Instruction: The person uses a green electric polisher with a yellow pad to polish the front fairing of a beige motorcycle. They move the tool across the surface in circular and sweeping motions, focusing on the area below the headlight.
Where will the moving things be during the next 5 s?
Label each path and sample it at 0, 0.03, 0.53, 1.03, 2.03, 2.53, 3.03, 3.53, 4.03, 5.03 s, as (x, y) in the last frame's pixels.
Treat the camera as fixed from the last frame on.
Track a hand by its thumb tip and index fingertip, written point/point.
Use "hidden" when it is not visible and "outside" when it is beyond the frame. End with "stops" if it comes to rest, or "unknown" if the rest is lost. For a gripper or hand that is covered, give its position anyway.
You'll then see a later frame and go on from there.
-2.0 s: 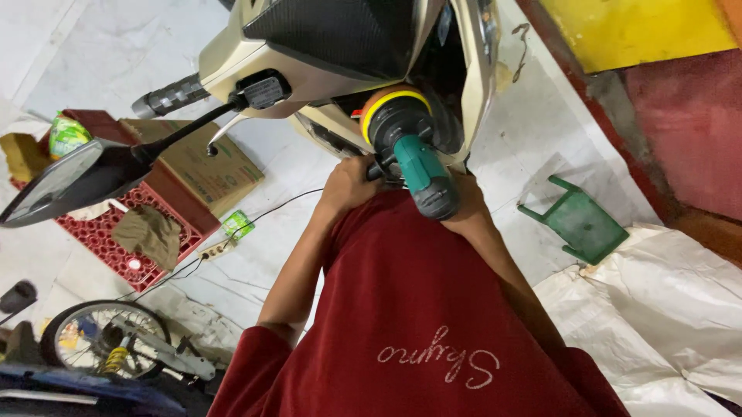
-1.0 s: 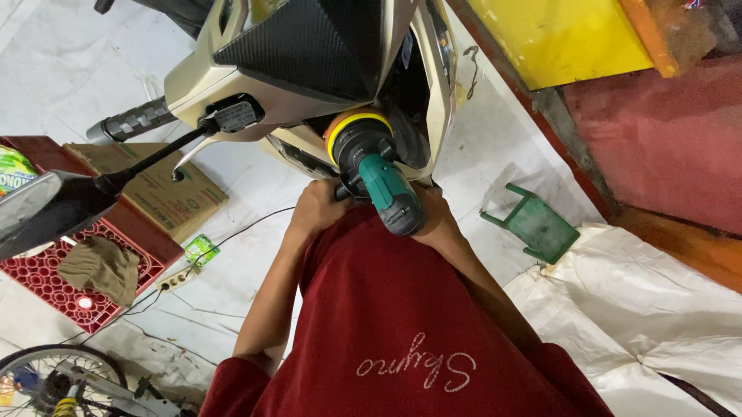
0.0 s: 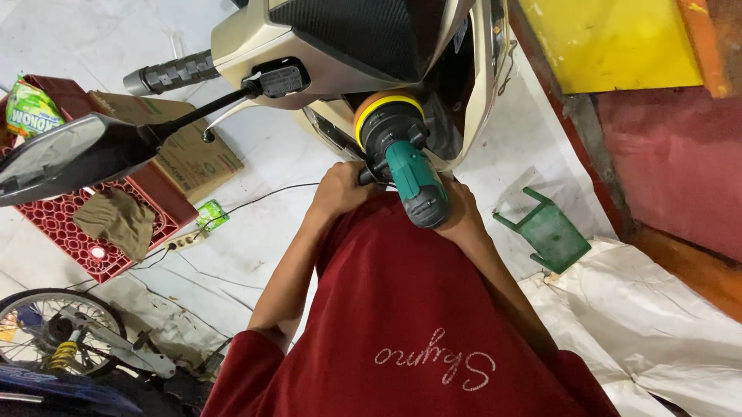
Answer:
green electric polisher with yellow pad: (402, 156) (402, 157) (401, 156) (400, 157) (392, 158) (389, 157) (387, 156) (387, 155) (389, 156) (390, 166)

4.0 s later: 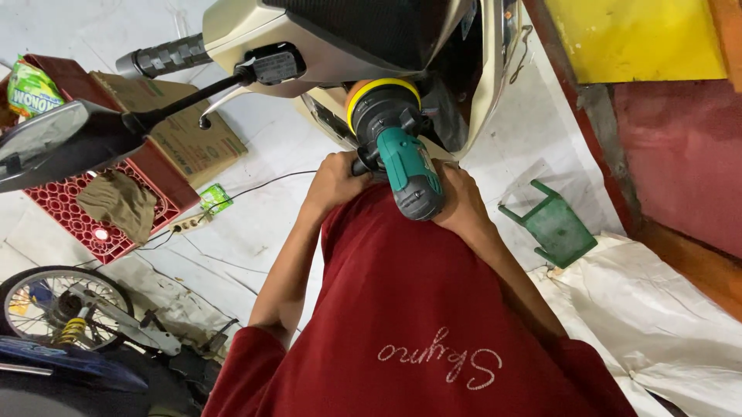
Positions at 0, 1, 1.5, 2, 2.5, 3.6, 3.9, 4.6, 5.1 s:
green electric polisher with yellow pad: (394, 144) (395, 154) (399, 158) (403, 160) (410, 157) stops
left hand: (367, 177)/(367, 167) (379, 185)/(372, 176) (388, 197)/(377, 167) (373, 313)/(423, 255) outside unknown
right hand: (412, 195)/(424, 171) (420, 201)/(427, 174) (431, 207)/(436, 175) (428, 204)/(438, 174) (429, 202)/(437, 168) (438, 203)/(444, 173) (434, 203)/(441, 170) (433, 200)/(439, 176) (443, 200)/(442, 179)

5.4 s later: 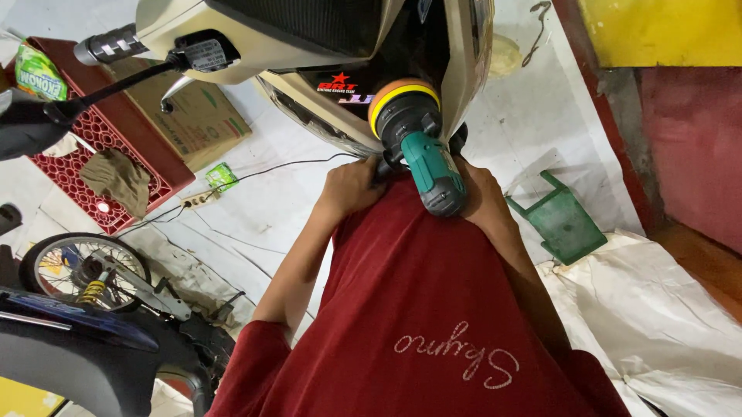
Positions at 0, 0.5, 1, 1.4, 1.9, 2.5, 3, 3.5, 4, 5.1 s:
left hand: (384, 184)/(375, 166) (389, 180)/(385, 161) (390, 182)/(387, 160) (393, 179)/(391, 161) (395, 181)/(389, 169) (395, 182)/(392, 163) (396, 183)/(394, 168) (399, 183)/(396, 166) (408, 181)/(397, 172) (408, 182)/(403, 170)
right hand: (442, 186)/(445, 161) (444, 183)/(445, 156) (448, 184)/(447, 158) (446, 186)/(450, 167) (447, 188)/(451, 177) (442, 190)/(449, 173) (444, 190)/(453, 177) (447, 189)/(453, 176) (452, 183)/(450, 164) (458, 174)/(452, 157)

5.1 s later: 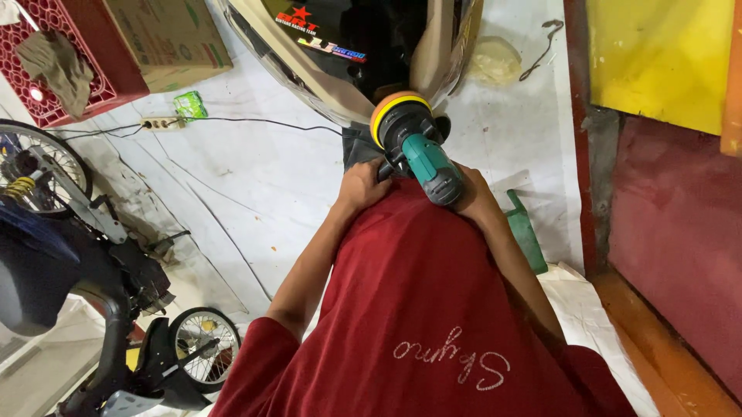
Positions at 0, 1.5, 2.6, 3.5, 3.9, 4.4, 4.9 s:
green electric polisher with yellow pad: (415, 147) (417, 148) (422, 146) (420, 144) (419, 140) (417, 136) (409, 132)
left hand: (389, 180)/(386, 166) (391, 179)/(388, 156) (392, 175)/(390, 154) (390, 174)/(391, 148) (388, 172)/(392, 146) (386, 167)/(387, 148) (384, 167)/(385, 148)

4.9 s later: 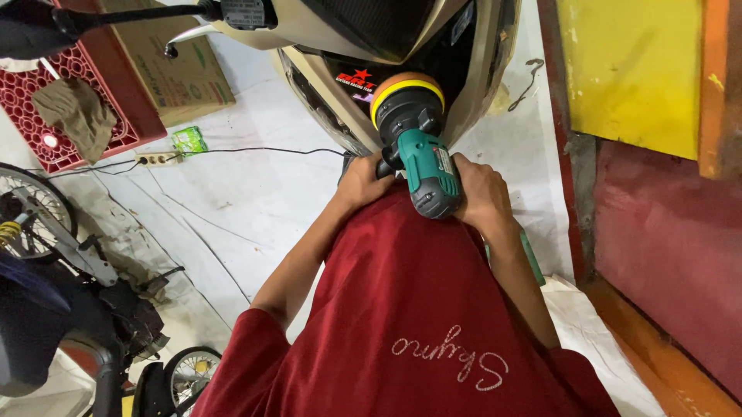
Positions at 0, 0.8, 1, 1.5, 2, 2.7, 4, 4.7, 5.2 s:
green electric polisher with yellow pad: (415, 144) (411, 139) (411, 139) (409, 140) (404, 138) (399, 133) (395, 131) (388, 129) (387, 130)
left hand: (391, 178)/(390, 160) (389, 172)/(388, 158) (389, 171)/(387, 159) (387, 171)/(383, 164) (385, 169)/(382, 160) (382, 167)/(378, 159) stops
right hand: (442, 194)/(453, 171) (437, 188)/(449, 163) (436, 189)/(449, 165) (434, 187)/(446, 164) (431, 189)/(442, 159) (424, 188)/(436, 153) (425, 180)/(436, 149) (419, 182)/(435, 149) (422, 192)/(438, 153)

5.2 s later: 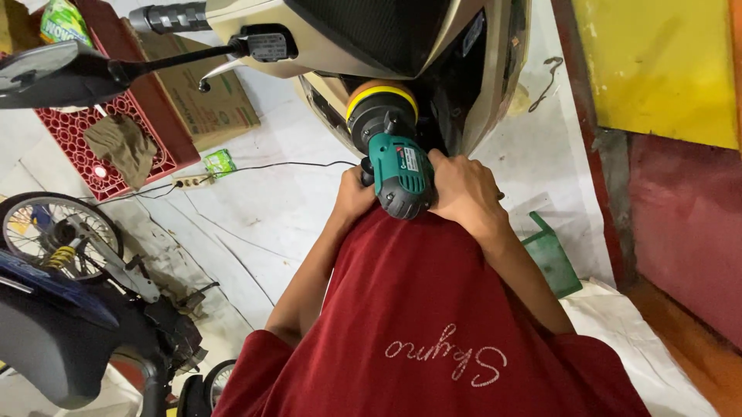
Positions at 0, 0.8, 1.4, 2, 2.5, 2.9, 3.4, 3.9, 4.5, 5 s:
green electric polisher with yellow pad: (388, 147) (400, 150) (405, 151) (407, 153) (409, 148) (419, 147) (428, 138) (424, 123) (413, 115) (410, 109)
left hand: (388, 179)/(380, 179) (387, 184)/(379, 180) (387, 183)/(381, 178) (391, 186)/(386, 176) (390, 182)/(387, 172) (400, 182)/(396, 172) (408, 173)/(401, 166) (402, 170)/(401, 158) (404, 157)/(398, 145) (409, 149)/(402, 138)
right hand: (426, 205)/(438, 166) (438, 207)/(447, 172) (433, 202)/(445, 170) (436, 201)/(442, 173) (442, 195)/(440, 165) (446, 189)/(439, 161) (462, 178)/(460, 161) (461, 162)/(463, 138) (457, 158)/(448, 132) (453, 145)/(437, 121)

